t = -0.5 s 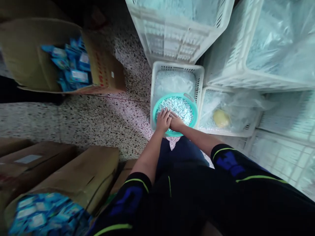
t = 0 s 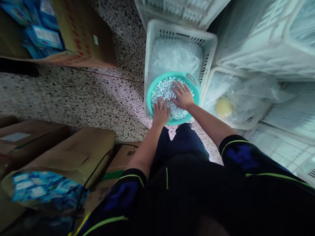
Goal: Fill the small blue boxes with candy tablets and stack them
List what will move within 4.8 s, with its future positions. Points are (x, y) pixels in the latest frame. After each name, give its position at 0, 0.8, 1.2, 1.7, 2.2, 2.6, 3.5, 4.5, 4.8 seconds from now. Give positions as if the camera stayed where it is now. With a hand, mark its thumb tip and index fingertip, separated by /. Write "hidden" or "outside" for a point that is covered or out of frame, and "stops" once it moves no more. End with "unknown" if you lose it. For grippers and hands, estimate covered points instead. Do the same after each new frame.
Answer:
teal basket of candy tablets: (170, 98) (170, 98) (170, 98) (172, 98) (170, 95) (175, 93) stops
yellow scoop bowl: (224, 108) (224, 108) (224, 108) (224, 108) (221, 103) (229, 104) (243, 103) (227, 103) (234, 104)
clear plastic liner bag: (246, 98) (246, 98) (246, 98) (246, 98) (246, 98) (252, 89) (240, 114) (247, 115) (248, 113)
left hand: (170, 110)/(167, 100) (173, 100)/(175, 90) (170, 92)/(172, 83) (165, 112)/(161, 103) (167, 102)/(161, 91) (231, 92)/(235, 83) (212, 150)/(208, 148) (209, 100)/(209, 95) (208, 100)/(206, 98)
right hand: (171, 99)/(170, 88) (172, 112)/(170, 102) (170, 115)/(170, 105) (199, 108)/(196, 101) (215, 108)/(226, 100) (224, 109)/(222, 109) (235, 112)/(230, 109) (214, 107)/(225, 96) (224, 109)/(234, 101)

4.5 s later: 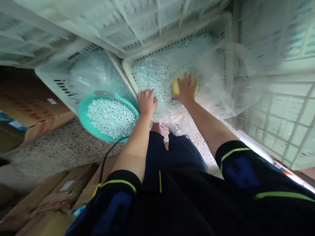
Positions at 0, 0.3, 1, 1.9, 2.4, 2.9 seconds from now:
yellow scoop bowl: (185, 86) (192, 83) (193, 75) (185, 93) (189, 92) hidden
clear plastic liner bag: (209, 88) (210, 85) (195, 86) (188, 79) (197, 76) (196, 74)
left hand: (156, 98)/(155, 92) (155, 98)/(156, 96) (156, 101)/(158, 100) stops
right hand: (174, 98)/(176, 80) (183, 94)/(189, 79) (196, 89)/(200, 70) (186, 95)/(186, 88) (196, 90)/(193, 85) unknown

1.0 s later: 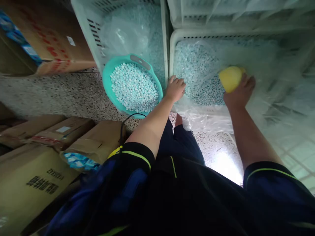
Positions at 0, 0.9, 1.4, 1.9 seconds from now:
yellow scoop bowl: (232, 79) (213, 93) (216, 93) hidden
clear plastic liner bag: (231, 92) (230, 82) (241, 82) (241, 80)
right hand: (227, 94)/(244, 76) (214, 95)/(217, 88) (225, 95)/(225, 88) unknown

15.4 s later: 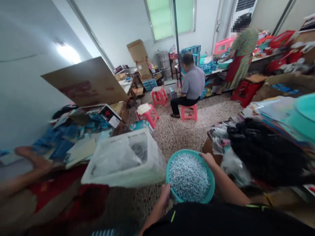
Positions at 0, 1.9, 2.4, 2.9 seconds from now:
teal basket of candy tablets: (190, 177) (152, 84) (140, 84) (123, 86)
left hand: (172, 176)/(172, 179) (147, 86)/(146, 88) (135, 86)/(135, 87) (118, 87)/(117, 88)

